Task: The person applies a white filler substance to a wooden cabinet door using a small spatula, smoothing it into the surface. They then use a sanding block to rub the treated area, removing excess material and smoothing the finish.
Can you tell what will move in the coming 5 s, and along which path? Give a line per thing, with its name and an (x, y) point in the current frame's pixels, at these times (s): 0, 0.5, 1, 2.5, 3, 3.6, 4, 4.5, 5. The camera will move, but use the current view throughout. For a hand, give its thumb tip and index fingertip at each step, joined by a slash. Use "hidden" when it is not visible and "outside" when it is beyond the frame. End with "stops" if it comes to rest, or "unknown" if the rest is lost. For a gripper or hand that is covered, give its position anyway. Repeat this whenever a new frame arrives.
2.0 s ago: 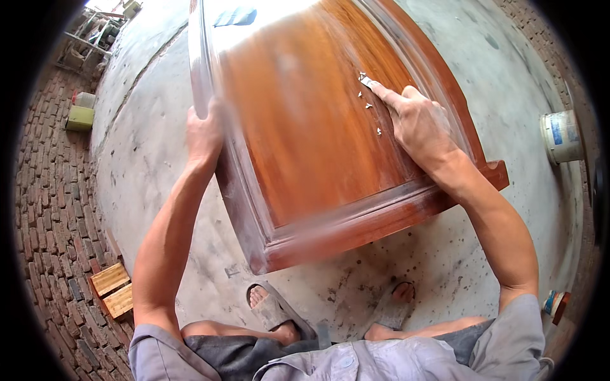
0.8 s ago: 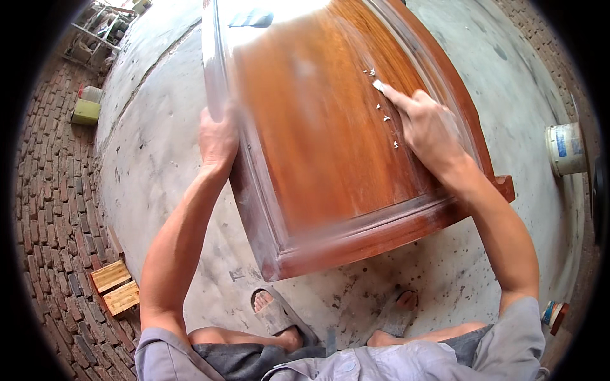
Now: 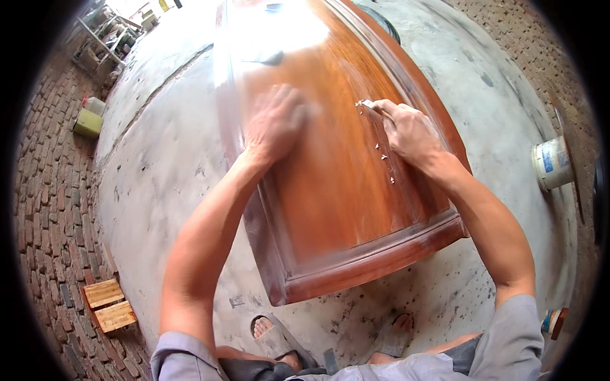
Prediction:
small metal scraper blade: (370, 105) (373, 118) (381, 132) (368, 123) (365, 107) (361, 95) (357, 90) (353, 91) (351, 80)
left hand: (304, 109)/(296, 89) (275, 97)/(268, 84) (277, 105)/(277, 86) (276, 104)/(275, 85) unknown
right hand: (387, 115)/(378, 103) (394, 137)/(378, 119) (398, 153)/(384, 135) (385, 146)/(371, 127) (383, 127)/(369, 109) (378, 113)/(363, 95) (373, 107)/(358, 89) (368, 106)/(354, 92) (367, 92)/(351, 78)

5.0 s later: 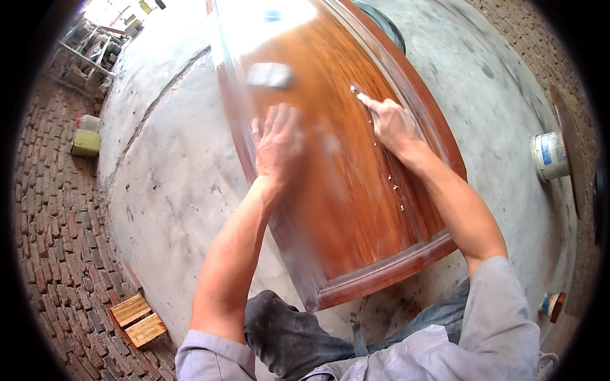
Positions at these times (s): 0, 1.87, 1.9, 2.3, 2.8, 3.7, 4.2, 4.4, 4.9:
small metal scraper blade: (362, 98) (362, 110) (364, 109) (365, 100) (367, 118) (368, 106) (373, 127) (380, 132) (380, 143)
right hand: (378, 111)/(363, 96) (375, 120)/(364, 108) (375, 122)/(365, 111) (377, 113)/(364, 98) (382, 133)/(369, 120) (382, 120)/(369, 104) (388, 143)/(373, 128) (394, 151)/(383, 134) (396, 160)/(382, 145)

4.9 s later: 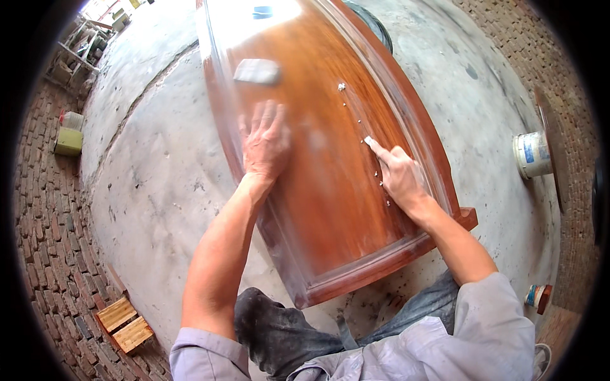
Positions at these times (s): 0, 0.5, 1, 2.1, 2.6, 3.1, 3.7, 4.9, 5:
small metal scraper blade: (369, 141) (362, 121) (367, 149) (383, 171) (375, 151) (380, 164) (378, 163) (402, 226) (411, 223)
right hand: (384, 158)/(371, 143) (374, 137)/(364, 121) (382, 167)/(370, 152) (392, 188)/(384, 170) (388, 172)/(379, 153) (390, 182)/(383, 167) (390, 183)/(382, 166) (423, 233)/(407, 229) (431, 229)/(416, 225)

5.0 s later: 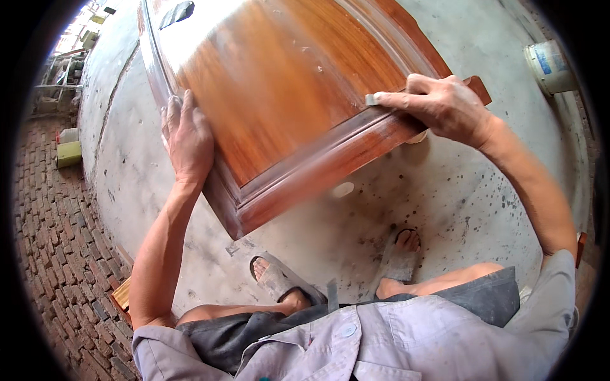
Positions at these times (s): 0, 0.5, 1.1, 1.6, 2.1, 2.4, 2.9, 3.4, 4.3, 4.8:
small metal scraper blade: (372, 99) (358, 112) (363, 105) (357, 99) (342, 77) (334, 61) (327, 65) (334, 80) (326, 55) (317, 50)
left hand: (196, 111)/(187, 93) (186, 114)/(164, 120) (186, 113)/(166, 116) (186, 112)/(169, 115) (188, 111)/(171, 115) (190, 110)/(170, 115) (189, 112)/(171, 115) (187, 114)/(167, 118) stops
right hand: (412, 110)/(376, 97) (402, 122)/(364, 109) (398, 117)/(369, 102) (398, 115)/(367, 98) (383, 90)/(350, 74) (372, 77)/(341, 60) (368, 78)/(338, 64) (373, 97)/(342, 80) (364, 70)/(334, 55) (357, 67)/(327, 51)

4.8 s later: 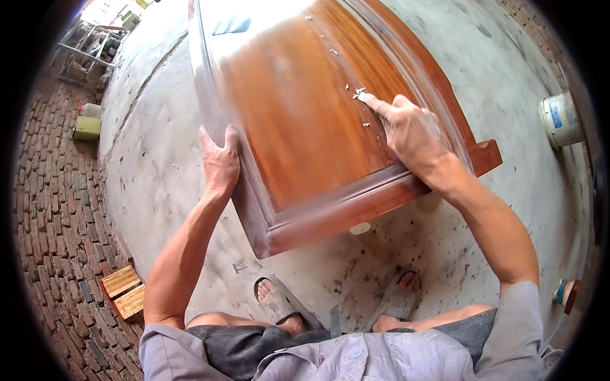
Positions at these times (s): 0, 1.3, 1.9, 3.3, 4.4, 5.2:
small metal scraper blade: (364, 97) (399, 155) (394, 155) (381, 141) (395, 136) (369, 122)
right hand: (396, 120)/(373, 100) (427, 173)/(406, 151) (425, 169)/(401, 154) (413, 160)/(391, 144) (422, 148)/(398, 136) (407, 133)/(383, 124)

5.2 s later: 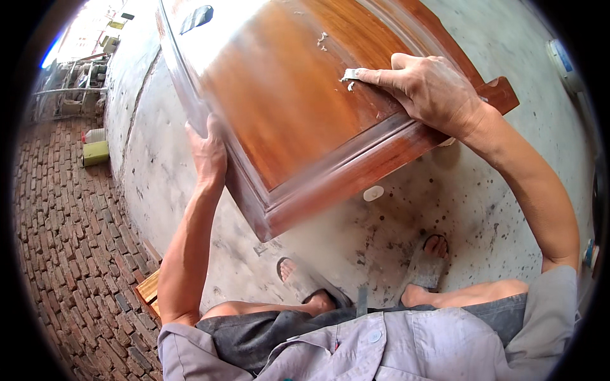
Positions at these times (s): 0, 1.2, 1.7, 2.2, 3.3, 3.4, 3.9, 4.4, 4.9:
small metal scraper blade: (352, 74) (345, 55) (367, 53) (347, 49) (337, 41) (331, 40) (355, 36) (327, 35) (340, 39)
right hand: (399, 77)/(368, 73) (386, 60)/(361, 55) (403, 57)/(375, 53) (384, 53)/(356, 47) (373, 42)/(342, 39) (370, 42)/(338, 38) (380, 37)/(349, 34) (363, 35)/(334, 35) (368, 35)/(342, 36)

